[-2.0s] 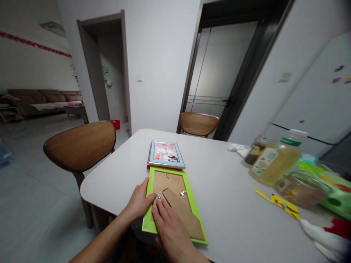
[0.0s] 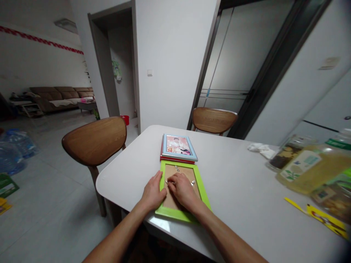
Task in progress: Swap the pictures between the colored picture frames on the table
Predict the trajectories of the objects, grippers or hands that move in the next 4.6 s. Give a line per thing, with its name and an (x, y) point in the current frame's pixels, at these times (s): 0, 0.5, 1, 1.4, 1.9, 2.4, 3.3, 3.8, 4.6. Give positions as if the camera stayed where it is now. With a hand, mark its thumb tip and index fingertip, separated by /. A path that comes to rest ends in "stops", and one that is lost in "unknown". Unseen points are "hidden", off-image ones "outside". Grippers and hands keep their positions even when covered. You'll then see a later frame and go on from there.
lime green picture frame: (182, 188) (182, 188) (183, 191) (182, 191) (182, 190) (184, 194) (193, 193) (193, 195) (196, 198)
brown backing board with stand (green frame's): (182, 187) (182, 187) (182, 187) (182, 187) (182, 189) (179, 183) (142, 184) stops
blue picture of a woman with cream printed back: hidden hidden hidden hidden hidden hidden (192, 192) (190, 185) (166, 190)
left hand: (163, 188)/(163, 171) (162, 188)/(162, 171) (164, 189)/(163, 172) (163, 189)/(163, 172) (164, 188)/(163, 172) (168, 178)/(168, 179) (137, 177)/(133, 166) (196, 207)/(204, 187) (151, 197)/(149, 186)
right hand: (171, 183)/(168, 183) (179, 205)/(176, 205) (179, 170)/(178, 168) (179, 170)/(176, 169) (184, 199)/(183, 188) (182, 191)/(180, 182) (211, 191)/(212, 176) (206, 186)/(211, 173) (214, 193)/(216, 185)

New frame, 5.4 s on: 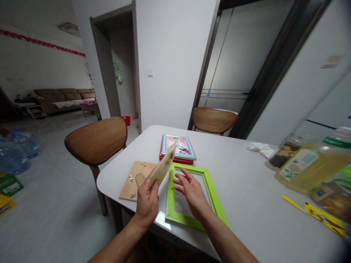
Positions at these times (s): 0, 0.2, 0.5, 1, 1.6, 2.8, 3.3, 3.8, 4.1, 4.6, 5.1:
lime green picture frame: (192, 193) (192, 193) (192, 193) (192, 193) (192, 193) (192, 193) (192, 193) (192, 193) (187, 186) (189, 186) (189, 183)
brown backing board with stand (green frame's): (138, 181) (138, 181) (138, 181) (138, 181) (138, 181) (145, 176) (192, 193) (187, 186) stops
blue picture of a woman with cream printed back: (163, 167) (178, 179) (199, 192) (194, 192) (193, 192) (193, 193) hidden hidden hidden hidden hidden
left hand: (158, 181)/(160, 170) (170, 185)/(167, 173) (176, 203)/(174, 183) (184, 220)/(181, 198) (186, 219)/(183, 201) (138, 196)/(138, 179) (185, 215)/(183, 196) (182, 214)/(182, 200) (182, 220)/(180, 208) stops
right hand: (179, 173)/(179, 167) (193, 181)/(189, 172) (212, 187)/(203, 175) (208, 183)/(203, 179) (203, 183)/(205, 186) (151, 190)/(151, 176) (207, 207)/(199, 195) (197, 205)/(194, 194) (191, 213)/(184, 205) (203, 192)/(199, 187) (202, 183)/(199, 184)

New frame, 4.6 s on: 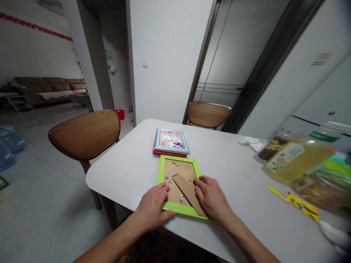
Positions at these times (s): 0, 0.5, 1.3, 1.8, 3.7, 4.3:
lime green picture frame: (182, 183) (182, 182) (181, 180) (177, 182) (195, 178) (223, 183)
brown backing board with stand (green frame's): (181, 182) (181, 182) (181, 182) (181, 182) (192, 174) hidden
left hand: (172, 215)/(170, 202) (172, 215)/(169, 202) (170, 212)/(169, 202) (171, 213)/(171, 199) (182, 216)/(178, 205) (211, 209)/(204, 181)
right hand: (196, 187)/(192, 181) (195, 177)/(192, 178) (195, 180)/(191, 180) (167, 177)/(166, 181) (186, 180)/(178, 176) (238, 178)/(239, 174)

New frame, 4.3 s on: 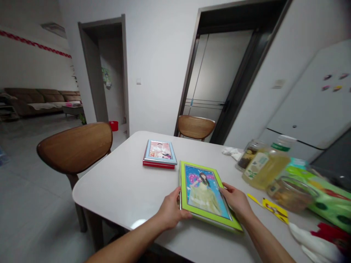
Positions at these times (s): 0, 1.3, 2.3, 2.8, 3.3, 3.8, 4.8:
light blue picture frame: (160, 151) (156, 154) (159, 205) (161, 203) (161, 203) (160, 199) (162, 203)
left hand: (193, 217)/(188, 190) (154, 166)/(154, 166) (160, 233)/(170, 219) (160, 231)/(166, 216) (145, 206)/(146, 187) (141, 203)/(145, 187) (141, 204)/(145, 188)
right hand: (219, 187)/(221, 182) (161, 170)/(159, 167) (175, 195)/(173, 185) (178, 198)/(177, 191) (175, 194)/(173, 192) (147, 191)/(147, 196) (160, 179)/(159, 180)

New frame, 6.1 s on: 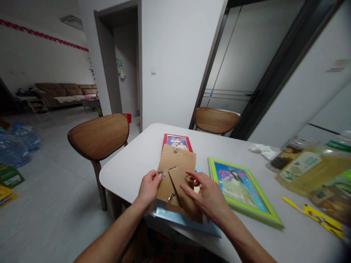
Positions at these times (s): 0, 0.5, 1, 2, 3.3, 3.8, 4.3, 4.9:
light blue picture frame: (185, 199) (185, 195) (192, 193) (190, 197) (185, 198) stops
brown backing board with stand (blue frame's): (178, 178) (142, 179) (139, 178) stops
pink portrait picture with cream printed back: hidden (184, 193) (188, 188) (162, 189) (175, 177) (186, 191) (184, 192) (181, 187)
left hand: (162, 175)/(163, 180) (133, 176)/(131, 169) (201, 222)/(192, 188) (142, 200)/(141, 189) (162, 179)/(165, 173) (179, 220)/(176, 193) (171, 217)/(171, 194) (130, 206)/(130, 188)
right hand: (186, 185)/(187, 173) (204, 197)/(205, 186) (212, 187)/(216, 175) (204, 196)/(204, 189) (190, 177)/(186, 172) (196, 181)/(192, 173) (190, 182)/(194, 178) (159, 188)/(162, 174)

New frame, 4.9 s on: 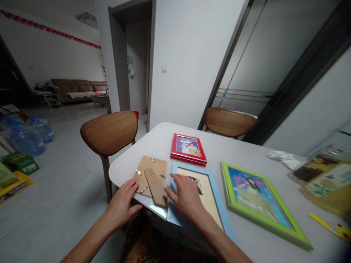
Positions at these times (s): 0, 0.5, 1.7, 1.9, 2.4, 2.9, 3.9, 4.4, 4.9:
light blue picture frame: (197, 202) (197, 202) (195, 190) (195, 190) (197, 193) (193, 191) (193, 192) (197, 184) (237, 178)
brown backing board with stand (blue frame's): (150, 178) (166, 177) (194, 190) (194, 190) (194, 190) (194, 190) (194, 190) (194, 182) hidden
pink portrait picture with cream printed back: (200, 197) (200, 197) hidden hidden hidden hidden hidden hidden (262, 177)
left hand: (138, 204)/(139, 186) (157, 200)/(156, 181) (189, 230)/(185, 214) (188, 229)/(184, 213) (187, 228)/(183, 213) (186, 229)/(183, 212) (186, 228)/(183, 213) (189, 212)/(181, 204) (232, 187)/(211, 161)
right hand: (169, 188)/(172, 175) (179, 198)/(173, 183) (197, 222)/(189, 212) (204, 209)/(197, 199) (208, 189)/(205, 191) (187, 188)/(182, 187) (187, 167)/(189, 170) (216, 172)/(212, 170) (245, 184)/(239, 177)

